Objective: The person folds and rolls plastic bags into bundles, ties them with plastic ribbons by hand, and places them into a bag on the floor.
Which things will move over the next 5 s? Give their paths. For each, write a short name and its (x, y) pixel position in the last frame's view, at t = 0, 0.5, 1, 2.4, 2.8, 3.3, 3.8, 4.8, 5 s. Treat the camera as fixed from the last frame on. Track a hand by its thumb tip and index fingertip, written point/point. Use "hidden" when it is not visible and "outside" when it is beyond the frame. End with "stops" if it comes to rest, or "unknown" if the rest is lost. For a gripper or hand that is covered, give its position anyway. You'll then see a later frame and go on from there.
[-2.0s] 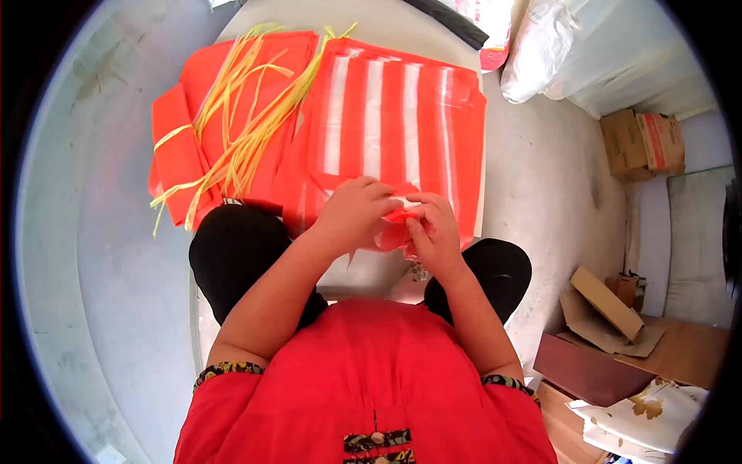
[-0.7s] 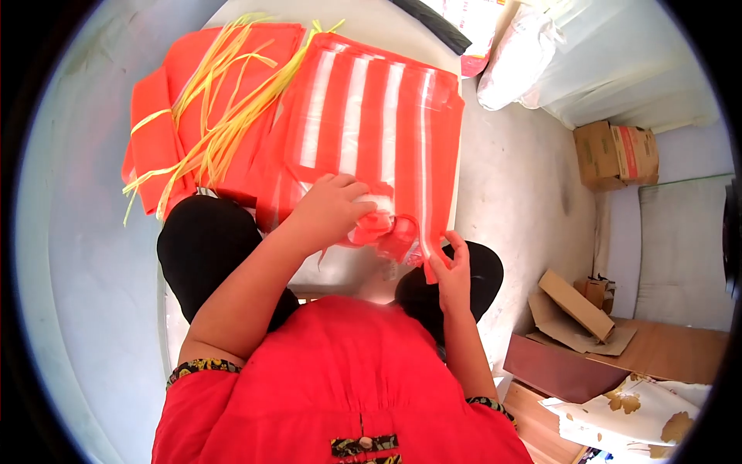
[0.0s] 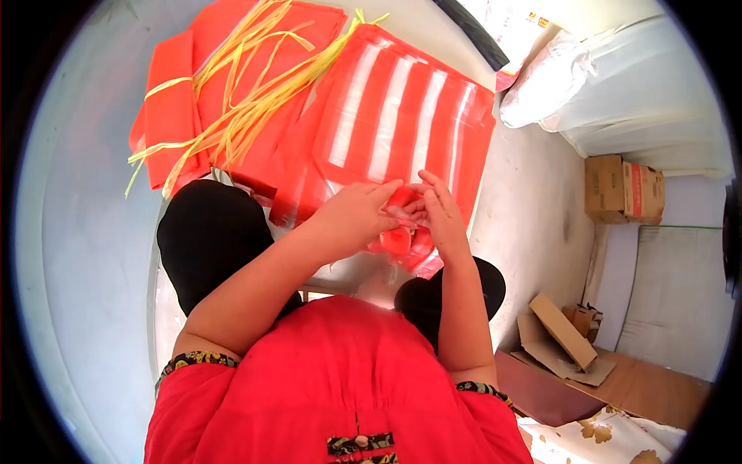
bundle of red and white striped plastic bags: (398, 130) (401, 131) (406, 132) (384, 174) (374, 164) (379, 164) (384, 165) (391, 167) (392, 168)
left hand: (381, 228)/(395, 218) (380, 219)/(392, 208) (388, 200)/(391, 191) (341, 171)/(337, 161) (323, 155)/(325, 151) (347, 176)/(360, 145) (328, 164)/(346, 145) (328, 136)/(318, 138) (329, 137)/(318, 139)
right hand: (425, 189)/(419, 173) (427, 203)/(422, 184) (401, 231)/(401, 213) (428, 190)/(428, 183) (414, 165)/(419, 161) (408, 164)/(405, 149) (443, 201)/(431, 175) (462, 177)/(465, 163) (462, 177)/(464, 167)

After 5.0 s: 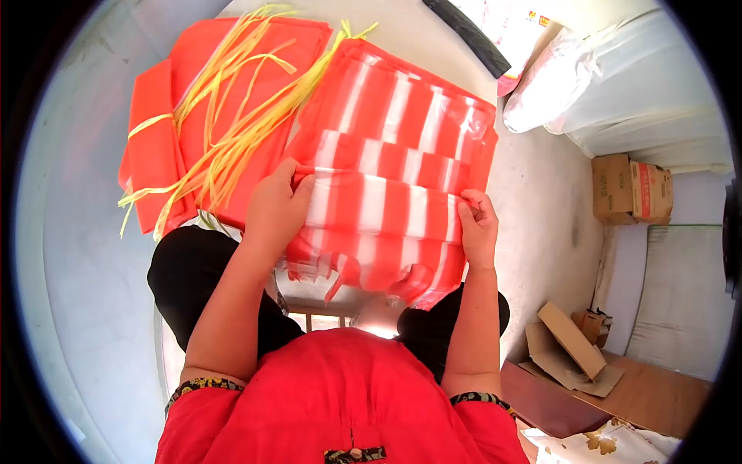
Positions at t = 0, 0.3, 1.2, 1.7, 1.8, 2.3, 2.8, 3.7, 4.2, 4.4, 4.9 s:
bundle of red and white striped plastic bags: (383, 204) (381, 203) (372, 199) (370, 173) (372, 171) (378, 169) (370, 202) (372, 191) (377, 197) (386, 191) (377, 182)
left hand: (311, 178)/(300, 179) (309, 177)/(295, 168) (312, 213)/(327, 178) (335, 198)/(343, 149) (343, 199)/(360, 163) (326, 177)/(339, 150) (316, 208)/(317, 191) (348, 218)/(358, 179) (339, 215)/(357, 188) (347, 222)/(358, 191) (343, 242)/(348, 225)
right hand: (461, 205)/(462, 194) (459, 204)/(459, 197) (427, 232)/(424, 193) (405, 206)/(410, 162) (384, 209)/(383, 167) (438, 198)/(427, 170) (434, 205)/(436, 190) (353, 232)/(360, 219) (441, 199)/(452, 181) (407, 210)/(423, 174) (371, 185)/(411, 144)

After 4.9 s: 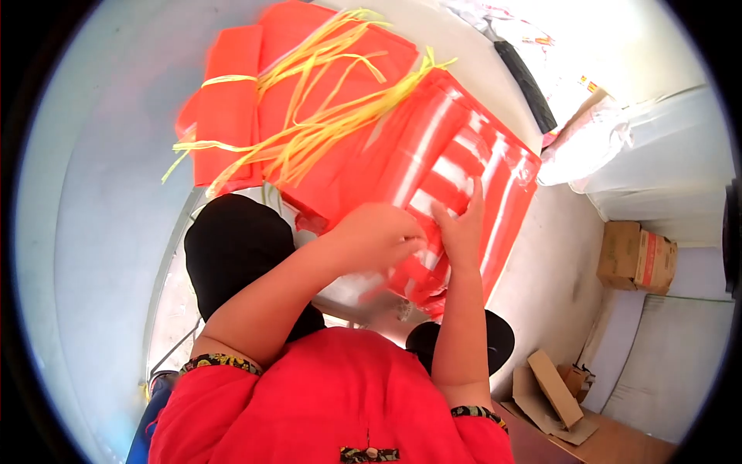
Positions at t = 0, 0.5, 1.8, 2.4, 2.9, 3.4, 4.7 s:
bundle of red and white striped plastic bags: (441, 203) (436, 203) (431, 231) (438, 234) (431, 225) (443, 237) (443, 241)
yellow plastic ribbon: hidden (314, 133) (368, 180) (424, 184) (450, 240) (473, 242) (450, 217)
left hand: (412, 247)/(416, 234) (293, 146)/(286, 123) (366, 186)/(368, 184) (433, 219)/(430, 201) (425, 218)/(422, 193) (438, 233)/(434, 209) (444, 223)/(461, 207)
right hand: (436, 204)/(476, 178) (436, 202)/(479, 179) (442, 218)/(418, 204) (448, 225)/(441, 212) (463, 255)/(462, 260) (506, 243)/(488, 234) (439, 225)/(435, 215)

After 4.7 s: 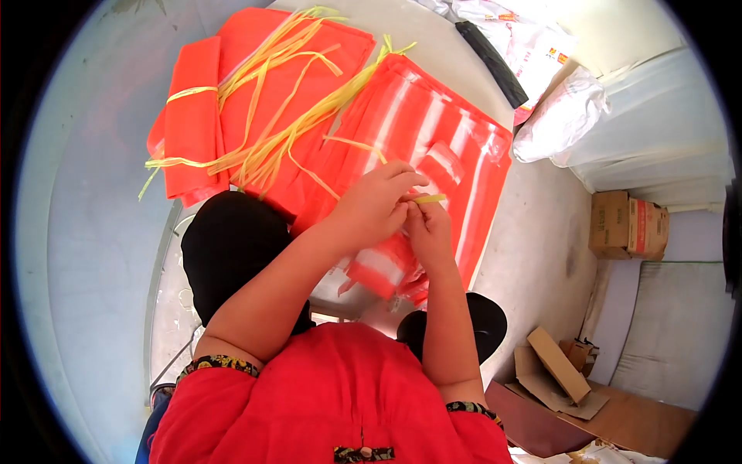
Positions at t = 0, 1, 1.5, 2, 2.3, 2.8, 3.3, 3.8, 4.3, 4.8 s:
yellow plastic ribbon: (415, 198) (420, 213) (405, 203) (397, 200) (407, 204) (416, 212) (416, 205) (405, 206) (402, 208) (405, 217)
left hand: (406, 204)/(422, 186) (409, 204)/(403, 205) (380, 191)/(374, 191) (380, 196)/(372, 197) (406, 211)/(400, 209) (403, 208)/(406, 201) (408, 214)/(400, 210) (399, 204)/(392, 203) (392, 194)/(384, 194) (395, 210)/(387, 203)
right hand: (406, 209)/(402, 198) (419, 213)/(419, 219) (431, 217)/(428, 214) (418, 201)/(409, 208) (397, 209)/(405, 205) (407, 209)/(405, 209) (409, 210)/(411, 192) (404, 213)/(412, 192) (419, 224)/(423, 199) (420, 231)/(433, 207)

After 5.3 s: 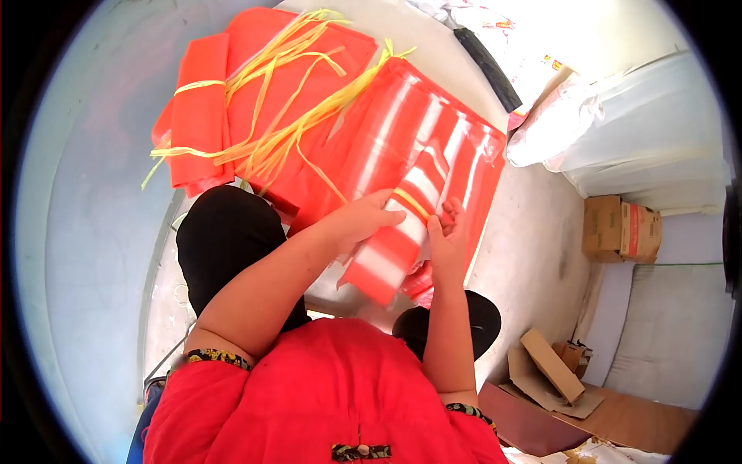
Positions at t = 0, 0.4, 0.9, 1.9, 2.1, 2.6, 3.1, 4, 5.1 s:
bundle of red and white striped plastic bags: (403, 220) (433, 223) (423, 227) (428, 239) (429, 245) (443, 270) (524, 328) (441, 351) (444, 349)
yellow plastic ribbon: (412, 203) (432, 212) (420, 210) (432, 227) (434, 233) (448, 258) (527, 324) (441, 352) (446, 358)
left hand: (406, 212)/(412, 199) (416, 244)/(418, 215) (406, 235)/(405, 213) (407, 246)/(411, 234) (415, 257)/(414, 243) (427, 280)/(432, 263) (448, 372)/(456, 356) (444, 352)/(443, 353) (439, 353)/(440, 355)
right hand: (435, 214)/(451, 196) (448, 221)/(480, 202) (426, 215)/(424, 196) (451, 235)/(465, 220) (456, 240)/(471, 223) (447, 275)/(467, 253) (512, 341)/(537, 329) (434, 361)/(449, 355) (448, 332)/(461, 328)

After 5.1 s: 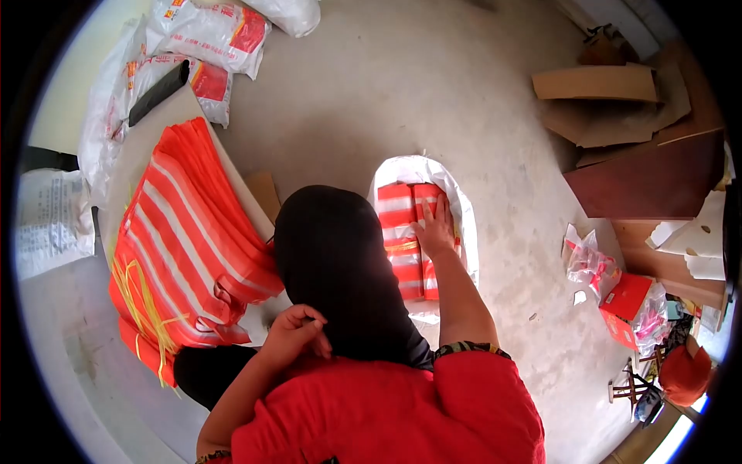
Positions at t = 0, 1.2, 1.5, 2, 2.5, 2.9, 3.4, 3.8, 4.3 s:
yellow plastic ribbon: (168, 321) (168, 321) (161, 327) (160, 353) (162, 363) stops
left hand: (317, 321)/(323, 321) (236, 308)/(238, 299) (170, 325)/(161, 318) (165, 353)/(158, 350) (192, 343)/(174, 329) (192, 341)/(177, 329) (188, 330)/(191, 324) (197, 347)/(197, 349) (190, 350)/(189, 344)
right hand: (413, 222)/(425, 198) (429, 262)/(434, 241) (430, 245)/(440, 227) (444, 183)/(457, 164) (215, 309)/(200, 308) (222, 297)/(204, 297) (204, 297)/(196, 283) (209, 306)/(204, 295) (206, 312)/(206, 306)

